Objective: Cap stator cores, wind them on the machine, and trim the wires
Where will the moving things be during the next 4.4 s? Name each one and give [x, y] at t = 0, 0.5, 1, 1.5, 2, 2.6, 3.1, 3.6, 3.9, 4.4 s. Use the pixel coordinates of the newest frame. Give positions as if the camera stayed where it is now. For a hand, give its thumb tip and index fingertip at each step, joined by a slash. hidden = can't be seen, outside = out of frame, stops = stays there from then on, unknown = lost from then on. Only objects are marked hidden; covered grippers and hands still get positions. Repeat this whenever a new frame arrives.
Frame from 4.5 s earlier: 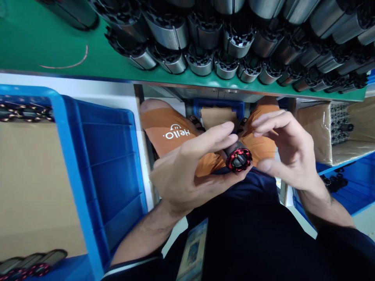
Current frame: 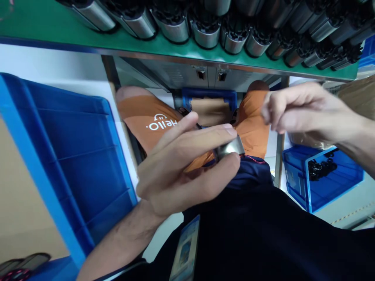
red-wire wound stator: [230, 148] [233, 148] outside outside stops
copper-wire wound stator: hidden hidden hidden hidden hidden [236, 117] [240, 114] [236, 134] [241, 137] [225, 145]
left hand: [226, 151]/[217, 154] [235, 154]/[233, 148] outside unknown

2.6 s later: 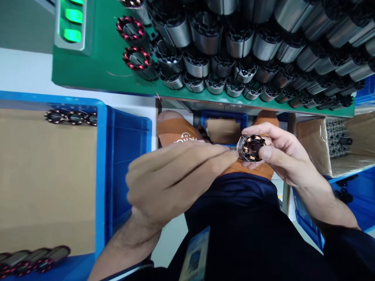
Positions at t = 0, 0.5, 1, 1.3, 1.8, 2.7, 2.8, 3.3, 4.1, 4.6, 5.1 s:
copper-wire wound stator: [251, 148] [254, 145] [249, 158] [252, 160] [241, 165] [231, 157] [229, 158] [234, 164] [245, 166] [237, 165] [240, 162]
left hand: [227, 159]/[240, 160] [240, 152]/[234, 144] [239, 155]/[237, 152] [234, 150]/[231, 157] [247, 177]/[250, 143] [254, 159]/[237, 153] [257, 158]/[231, 155] [247, 160]/[245, 157] [251, 173]/[254, 171] [249, 173]/[251, 167] [242, 169]/[249, 157]
right hand: [253, 151]/[241, 133] [252, 152]/[249, 129] [246, 171]/[244, 138] [250, 174]/[246, 140] [238, 176]/[237, 150] [245, 156]/[244, 150] [239, 161]/[235, 146] [242, 166]/[243, 165] [254, 181]/[255, 178] [263, 172]/[278, 169] [258, 173]/[287, 169]

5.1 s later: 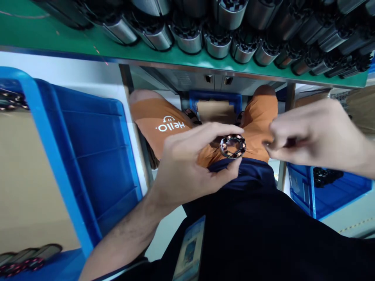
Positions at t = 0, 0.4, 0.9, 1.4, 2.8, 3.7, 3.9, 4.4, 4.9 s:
copper-wire wound stator: [233, 146] [242, 151] [233, 152] hidden outside stops
copper-wire wound stator: hidden hidden hidden outside [240, 134] [247, 145] [243, 147] [239, 149] [235, 156]
left hand: [236, 154]/[244, 139] [243, 158]/[252, 144] [238, 159]/[243, 154] outside unknown
right hand: [256, 159]/[291, 153] [246, 161]/[279, 161] [248, 176]/[272, 168] [252, 158]/[262, 162] [230, 137]/[225, 109] [240, 143]/[233, 111] [232, 154]/[225, 121] [230, 155]/[221, 113] [236, 149]/[239, 146]

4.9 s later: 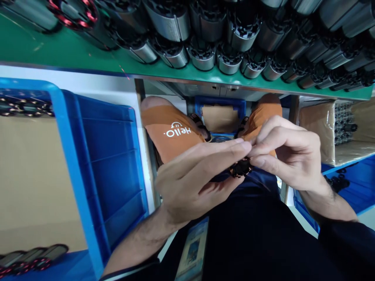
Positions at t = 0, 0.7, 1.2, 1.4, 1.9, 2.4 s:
copper-wire wound stator: [240, 165] [228, 153] [231, 160] [235, 157] [241, 169] [247, 159]
left hand: [243, 167]/[247, 148] [254, 158]/[233, 141] [267, 168]/[242, 151] [259, 160]/[245, 148] [238, 150]/[249, 155] [252, 170]/[263, 156]
right hand: [243, 163]/[247, 160] [248, 163]/[248, 158] [237, 165]/[238, 149] [236, 160]/[237, 145] [251, 170]/[254, 171] [260, 170]/[260, 168]

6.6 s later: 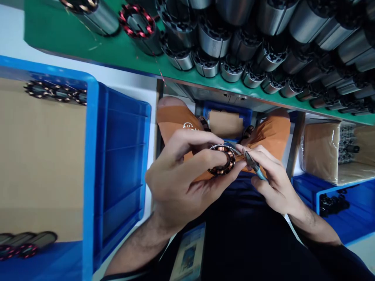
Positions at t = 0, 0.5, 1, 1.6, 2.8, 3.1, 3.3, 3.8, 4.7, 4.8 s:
copper-wire wound stator: [95, 14] [95, 14] [95, 14] [95, 14] [95, 14] outside [208, 134] [211, 150] [218, 156] [218, 157]
copper-wire wound stator: [221, 159] [224, 159] [227, 140] [230, 139] [21, 85] stops
blue-handled wire cutters: [254, 165] [256, 167] [255, 152] [255, 150] [235, 160] [244, 158] [256, 154] [251, 164] [254, 167] [254, 167]
left hand: [234, 154]/[227, 164] [245, 159]/[229, 164] [230, 138]/[228, 144] [237, 134]/[233, 142] [121, 43]/outside [113, 30]/[78, 11] [219, 145]/[212, 140] [244, 153]/[221, 152] [239, 156]/[224, 154] [242, 161]/[225, 159]
right hand: [253, 179]/[235, 146] [254, 178]/[234, 151] [251, 155]/[243, 135] [246, 153]/[241, 128] [235, 165]/[227, 144] [243, 165]/[235, 146] [252, 165]/[242, 145] [249, 173]/[230, 146] [242, 171]/[231, 155] [240, 171]/[230, 155]

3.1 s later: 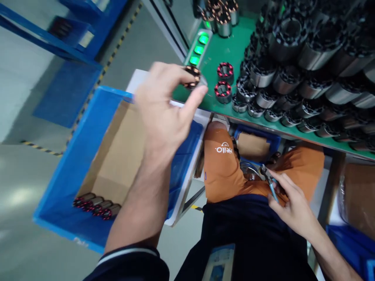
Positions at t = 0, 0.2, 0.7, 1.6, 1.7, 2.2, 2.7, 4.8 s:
copper-wire wound stator: [193, 77] [250, 159] [251, 172] [254, 178] [254, 179] [256, 168] [254, 166] [122, 212]
blue-handled wire cutters: [271, 184] [285, 183] [280, 192] [283, 195] [284, 195] [282, 190] [277, 187] [261, 180]
left hand: [210, 95]/[199, 88] [256, 168]/[252, 164] [277, 180]/[258, 175] [270, 181]/[259, 177] [274, 187]/[260, 182] [265, 184]/[255, 170] [265, 174]/[247, 177] [129, 211]/[126, 215]
right hand: [270, 191]/[264, 170] [279, 194]/[272, 171] [276, 201]/[263, 171] [270, 196]/[263, 179] [268, 196]/[262, 179] [274, 196]/[268, 166] [274, 190]/[268, 166] [259, 193]/[255, 166]

